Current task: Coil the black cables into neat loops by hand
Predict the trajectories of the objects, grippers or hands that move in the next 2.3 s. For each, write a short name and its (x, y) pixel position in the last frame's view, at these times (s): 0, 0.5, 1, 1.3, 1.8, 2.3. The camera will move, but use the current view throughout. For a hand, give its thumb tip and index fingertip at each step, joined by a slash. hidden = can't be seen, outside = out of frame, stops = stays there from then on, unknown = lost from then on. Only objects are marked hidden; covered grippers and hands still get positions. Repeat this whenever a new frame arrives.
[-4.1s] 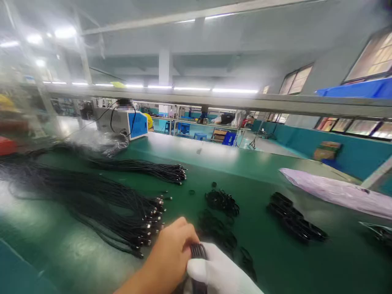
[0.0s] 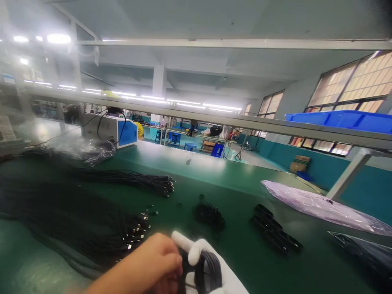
black cable: (208, 273) (202, 266) (185, 267) (187, 261) (183, 256) (185, 258)
left hand: (185, 271)/(181, 280) (179, 229)/(181, 230) (172, 244)/(190, 236) (174, 247)/(190, 237) (172, 242)/(185, 242) (175, 243)/(183, 237)
right hand: (194, 274)/(193, 266) outside/(189, 253) (190, 266)/(173, 241) (189, 284)/(174, 244) (180, 285)/(174, 240) (190, 263)/(177, 246)

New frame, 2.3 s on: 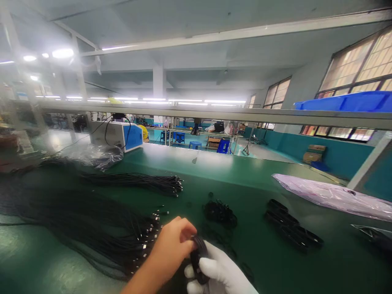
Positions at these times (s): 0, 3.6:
left hand: (188, 243)/(195, 237) (142, 189)/(153, 184)
right hand: (204, 263)/(190, 246) (213, 211)/(186, 229)

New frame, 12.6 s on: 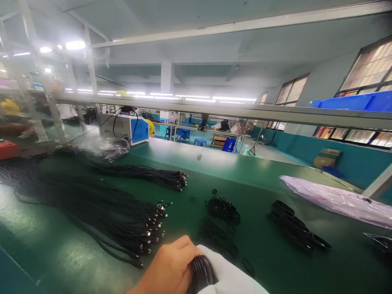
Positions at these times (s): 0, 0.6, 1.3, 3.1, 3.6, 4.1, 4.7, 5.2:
black cable: (202, 274) (200, 271) (202, 263) (222, 244) (227, 245) (232, 246) (206, 264) (224, 261)
left hand: (189, 263)/(203, 269) (189, 258)/(194, 248) outside (210, 246)/(200, 256) unknown
right hand: (196, 270)/(185, 265) (188, 274)/(180, 268) (197, 253)/(192, 263) (207, 244)/(209, 235) unknown

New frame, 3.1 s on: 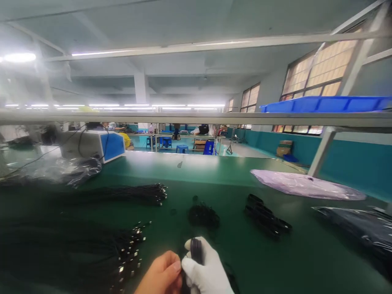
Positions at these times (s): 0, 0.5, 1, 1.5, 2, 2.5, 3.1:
black cable: (197, 254) (199, 254) (202, 255) (183, 283) (194, 274) (183, 274) (180, 267)

